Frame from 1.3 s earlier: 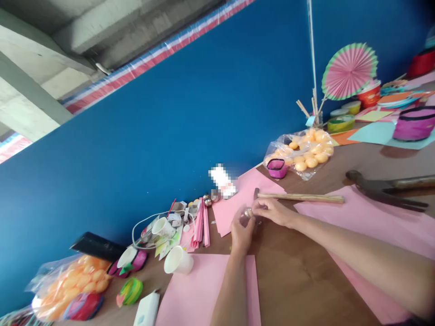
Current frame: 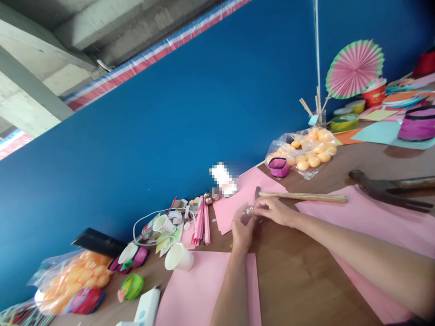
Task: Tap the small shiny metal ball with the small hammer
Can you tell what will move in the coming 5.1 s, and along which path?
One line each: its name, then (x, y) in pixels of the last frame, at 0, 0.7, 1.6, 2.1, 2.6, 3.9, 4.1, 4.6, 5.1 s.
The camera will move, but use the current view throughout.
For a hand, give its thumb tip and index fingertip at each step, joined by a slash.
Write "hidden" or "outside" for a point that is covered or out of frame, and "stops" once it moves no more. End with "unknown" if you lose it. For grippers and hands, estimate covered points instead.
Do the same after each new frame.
small wooden-handled hammer: (299, 196) (299, 196) (299, 196) (299, 196) (299, 196) (298, 196) (289, 196) stops
small shiny metal ball: (249, 212) (249, 212) (250, 212) (250, 212) (249, 211) (240, 211) stops
left hand: (256, 217)/(247, 203) (256, 218)/(249, 204) (256, 218)/(250, 203) (256, 219)/(250, 203) (249, 212)/(248, 204) stops
right hand: (254, 210)/(257, 215) (254, 212)/(258, 216) (255, 212)/(258, 213) (255, 212)/(257, 213) (254, 210)/(252, 207) (271, 191)/(269, 192) (261, 196)/(257, 194) (263, 197)/(255, 192) (264, 198)/(253, 194)

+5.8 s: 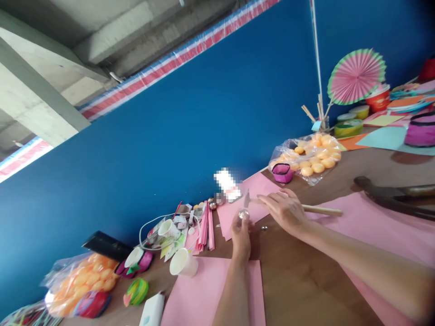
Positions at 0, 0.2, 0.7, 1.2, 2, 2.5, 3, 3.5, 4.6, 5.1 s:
small wooden-handled hammer: (292, 206) (292, 207) (289, 208) (289, 208) (289, 208) (289, 210) (293, 204) (306, 198) (306, 201) (306, 201)
right hand: (266, 204)/(258, 199) (265, 205)/(258, 201) (265, 208)/(256, 204) (265, 209)/(254, 206) (265, 206)/(257, 204) (265, 209)/(254, 206) (267, 202)/(259, 198) (275, 198)/(273, 199) (266, 222)/(264, 225) (270, 225)/(268, 227)

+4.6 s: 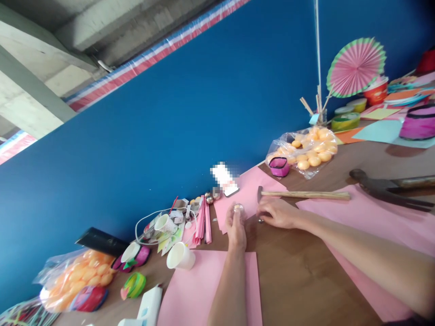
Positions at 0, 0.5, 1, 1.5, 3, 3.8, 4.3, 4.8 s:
small shiny metal ball: (239, 209) (239, 210) (241, 209) (245, 208) (248, 209) stops
left hand: (238, 209)/(235, 202) (240, 208)/(235, 201) (243, 209)/(236, 201) (246, 210)/(241, 201) (250, 211)/(244, 201) (252, 213)/(245, 203) stops
right hand: (262, 215)/(260, 218) (266, 217)/(264, 220) (262, 213)/(261, 215) (257, 209)/(255, 207) stops

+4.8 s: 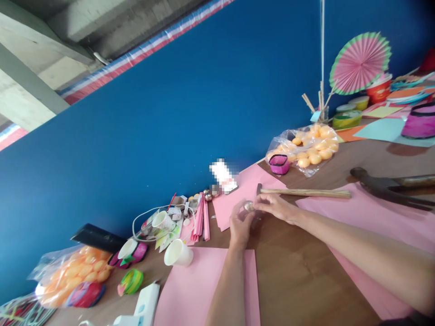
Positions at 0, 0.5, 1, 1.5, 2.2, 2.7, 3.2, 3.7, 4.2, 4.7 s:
left hand: (253, 213)/(243, 199) (254, 214)/(244, 199) (254, 213)/(244, 199) (255, 214)/(246, 200) (256, 214)/(249, 200) (257, 214)/(250, 201) (250, 209)/(246, 201) stops
right hand: (255, 205)/(256, 207) (254, 206)/(256, 208) (254, 206)/(256, 209) (254, 208)/(256, 210) (255, 209)/(257, 207) (254, 209)/(257, 205) (254, 207)/(255, 205) (253, 211)/(251, 206) (252, 212)/(249, 206) (270, 194)/(269, 189)

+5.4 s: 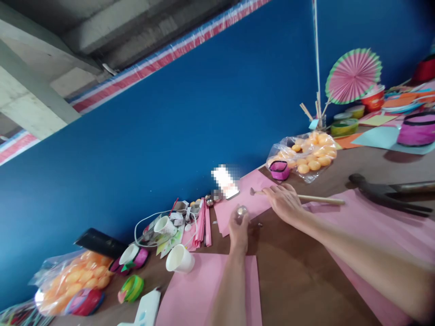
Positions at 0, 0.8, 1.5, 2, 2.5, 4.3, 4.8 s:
small wooden-handled hammer: (296, 197) (288, 204) (289, 199) stops
right hand: (268, 194)/(264, 194) (263, 205)/(254, 201) (264, 199)/(257, 194) stops

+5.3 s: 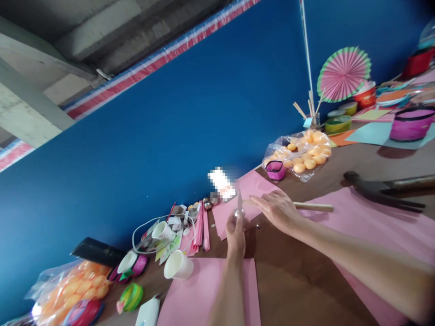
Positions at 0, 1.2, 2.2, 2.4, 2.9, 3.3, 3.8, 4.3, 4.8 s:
left hand: (242, 214)/(241, 209) (234, 214)/(238, 211) (231, 214)/(240, 214) (229, 215)/(243, 217) (230, 214)/(240, 214) (232, 214)/(237, 213) (231, 213)/(236, 212) (232, 214)/(236, 213) (234, 214)/(233, 208)

